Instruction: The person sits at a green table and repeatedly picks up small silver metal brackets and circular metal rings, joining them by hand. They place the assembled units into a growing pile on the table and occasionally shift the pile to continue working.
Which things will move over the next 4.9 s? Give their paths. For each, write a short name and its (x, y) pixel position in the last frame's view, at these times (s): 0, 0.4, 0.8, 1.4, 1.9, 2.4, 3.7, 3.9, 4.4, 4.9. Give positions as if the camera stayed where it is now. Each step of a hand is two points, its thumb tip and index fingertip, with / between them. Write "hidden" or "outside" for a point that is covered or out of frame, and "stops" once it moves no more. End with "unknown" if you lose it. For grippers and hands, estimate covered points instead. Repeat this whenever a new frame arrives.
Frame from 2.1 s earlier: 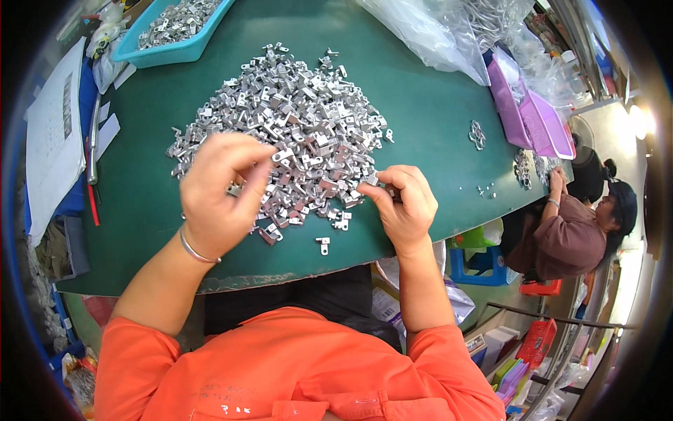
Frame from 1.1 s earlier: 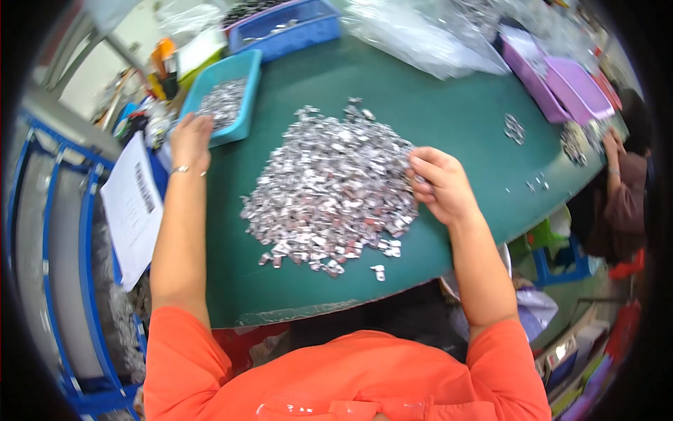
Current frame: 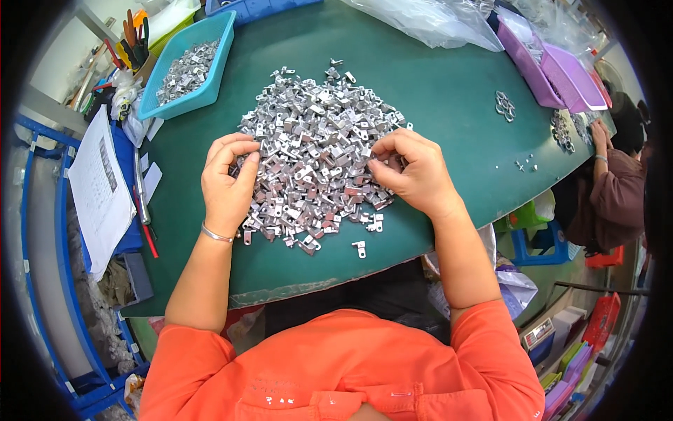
handful of silver brackets: (395, 162) (405, 156) (362, 137) (389, 139) (373, 149) (374, 155) (368, 163) stops
small silver bracket: hidden hidden hidden hidden (348, 141) (342, 153) hidden hidden hidden hidden
left hand: (254, 154)/(254, 148) (254, 154)/(254, 148) (258, 154)/(258, 148) (258, 155)/(259, 148) (317, 162)/(318, 152) (311, 156)/(316, 144) (308, 157)/(319, 157) (309, 158)/(318, 161) (266, 132)/(266, 131) (283, 144)/(283, 141)
right hand: (375, 163)/(378, 153) (381, 154)/(381, 146) (338, 132)/(341, 132) (356, 146)/(354, 132) (348, 155)/(355, 143) (345, 158)/(347, 147) (339, 169)/(335, 154) (340, 170)/(334, 156) (325, 175)/(325, 164) (327, 170)/(325, 162)

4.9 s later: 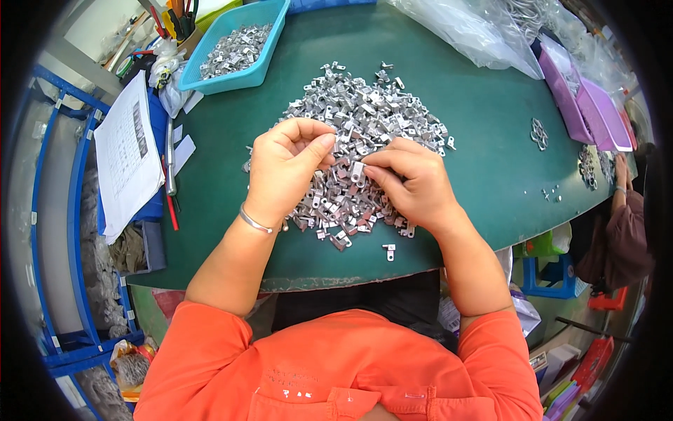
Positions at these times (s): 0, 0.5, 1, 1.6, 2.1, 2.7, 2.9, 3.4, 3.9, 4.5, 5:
handful of silver brackets: (415, 167) (416, 166) (448, 161) (436, 163) (426, 164) (409, 187) (497, 244) hidden hidden hidden hidden
small silver bracket: (357, 172) (375, 151) hidden hidden hidden hidden hidden hidden hidden hidden hidden
small silver bracket: (335, 133) (353, 151) (323, 131) hidden hidden hidden hidden hidden hidden hidden hidden
small silver bracket: hidden hidden hidden hidden hidden hidden hidden hidden (431, 232) (448, 243) (427, 236)
left hand: (331, 137)/(331, 133) (335, 140)/(340, 134) (321, 136)/(320, 127) (359, 186)/(363, 170) (359, 159)/(362, 152) (426, 176)/(434, 142) (398, 225)/(401, 216) (385, 252)/(387, 236) (382, 266)/(384, 256) stops
right hand: (370, 169)/(370, 161) (384, 156)/(383, 147) (434, 137)/(424, 132) (403, 161)/(400, 163) (396, 164)/(394, 155) (432, 148)/(403, 160) (502, 212)/(492, 232) (466, 262)/(471, 257) (435, 228)/(433, 221) (457, 233)/(450, 229) (434, 236)/(431, 229)

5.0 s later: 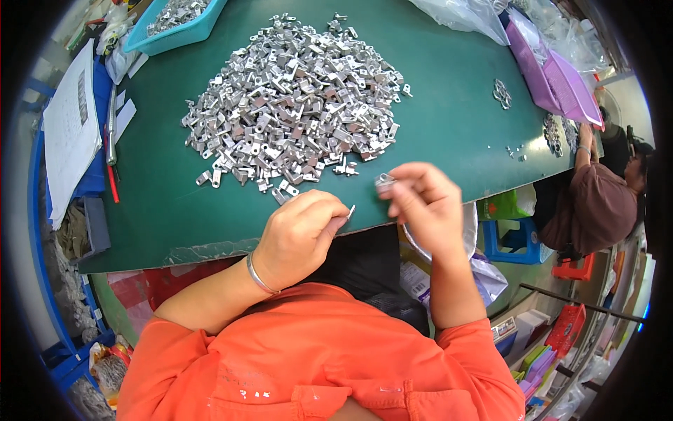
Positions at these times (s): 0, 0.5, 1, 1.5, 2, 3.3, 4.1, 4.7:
small silver bracket: (384, 183) (392, 181) (368, 206) stops
small silver bracket: hidden hidden (344, 167) (384, 178) (378, 194) (378, 194) hidden hidden
small silver bracket: hidden hidden hidden hidden (346, 165) (351, 209) hidden hidden
small silver bracket: hidden hidden hidden hidden (372, 156) (392, 188) hidden hidden
left hand: (339, 221)/(342, 210) (342, 225)/(352, 196) (343, 223)/(350, 197) (334, 184)/(339, 176) (327, 168)/(337, 166) (343, 225)/(353, 197) stops
right hand: (392, 186)/(388, 179) (393, 189)/(396, 176) (362, 177)/(362, 164) (392, 194)/(393, 185) (375, 157)/(380, 142) (390, 162)/(389, 152) (373, 163)/(375, 152) (370, 171)/(379, 160)

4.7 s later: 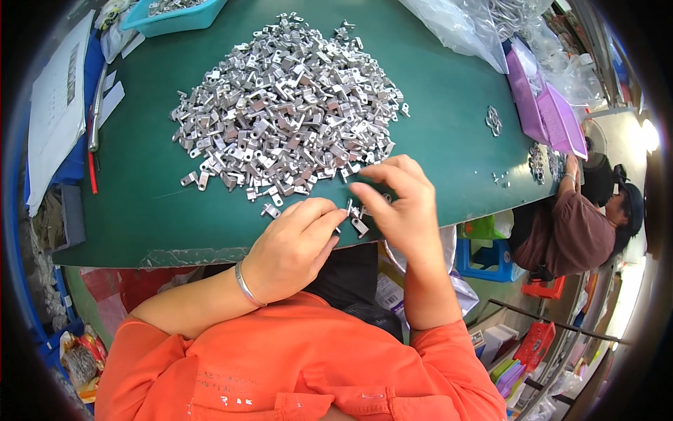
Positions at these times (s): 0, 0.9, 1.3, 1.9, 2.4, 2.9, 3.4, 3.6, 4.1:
small silver bracket: hidden hidden hidden hidden (376, 164) (374, 163) (386, 186) stops
left hand: (330, 240)/(345, 214) (325, 237)/(341, 211) (314, 230)/(321, 225) (316, 231)/(324, 224) (318, 232)/(326, 228) (319, 232)/(327, 229) (321, 234)/(327, 230) stops
right hand: (361, 187)/(371, 177) (391, 190)/(389, 179) (358, 221)/(365, 210) (412, 189)/(411, 176) (387, 191)/(389, 185) (377, 166)/(383, 155) (402, 174)/(401, 167) (394, 152)/(397, 142) (381, 162)/(385, 152)

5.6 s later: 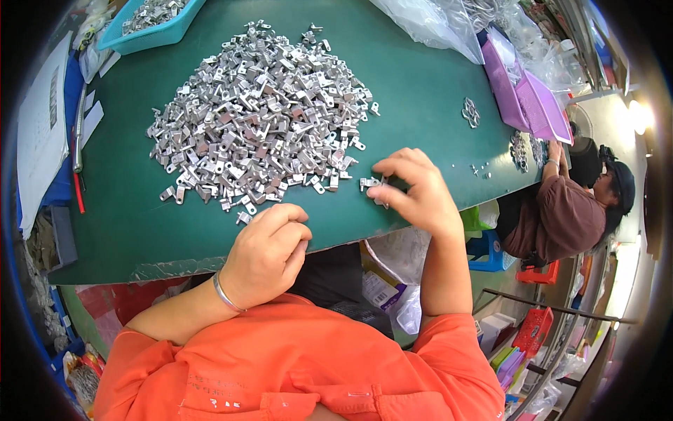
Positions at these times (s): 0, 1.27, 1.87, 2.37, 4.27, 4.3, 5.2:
right hand: (380, 183)/(382, 171) (416, 158)/(413, 146) (374, 159)/(374, 149) (389, 170)/(386, 168) (375, 158)/(372, 152) (377, 157)/(373, 153) (359, 181)/(352, 176)

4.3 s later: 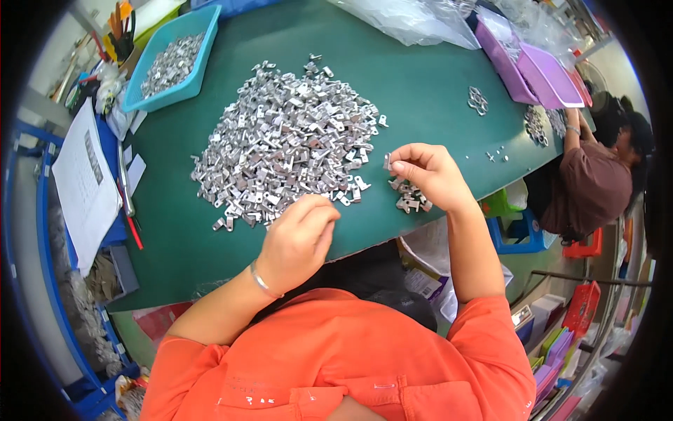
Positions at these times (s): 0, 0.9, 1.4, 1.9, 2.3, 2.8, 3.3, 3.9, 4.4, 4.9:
small silver bracket: hidden (371, 191) (361, 225) (361, 225) (361, 225) (361, 225) (361, 225) (361, 225) hidden hidden
small silver bracket: hidden hidden (345, 203) (364, 206) hidden hidden hidden hidden hidden hidden
small silver bracket: hidden hidden hidden (342, 202) (341, 200) (365, 205) hidden hidden hidden hidden
left hand: (332, 223)/(338, 216) (339, 231)/(346, 220) (334, 244)/(334, 235) (334, 238)/(336, 230) (326, 233)/(332, 231) (335, 233)/(337, 228) (329, 219)/(332, 208) (349, 244)/(351, 198) (363, 202)/(369, 186) (293, 236)/(280, 177)
right hand: (393, 166)/(389, 163) (379, 190)/(373, 187) (361, 214)/(363, 208) (373, 215)/(373, 206) (353, 207)/(356, 205) (376, 205)/(376, 206) (359, 185)/(359, 174) (400, 212)/(416, 161) (391, 204)/(393, 188) (444, 234)/(448, 226)

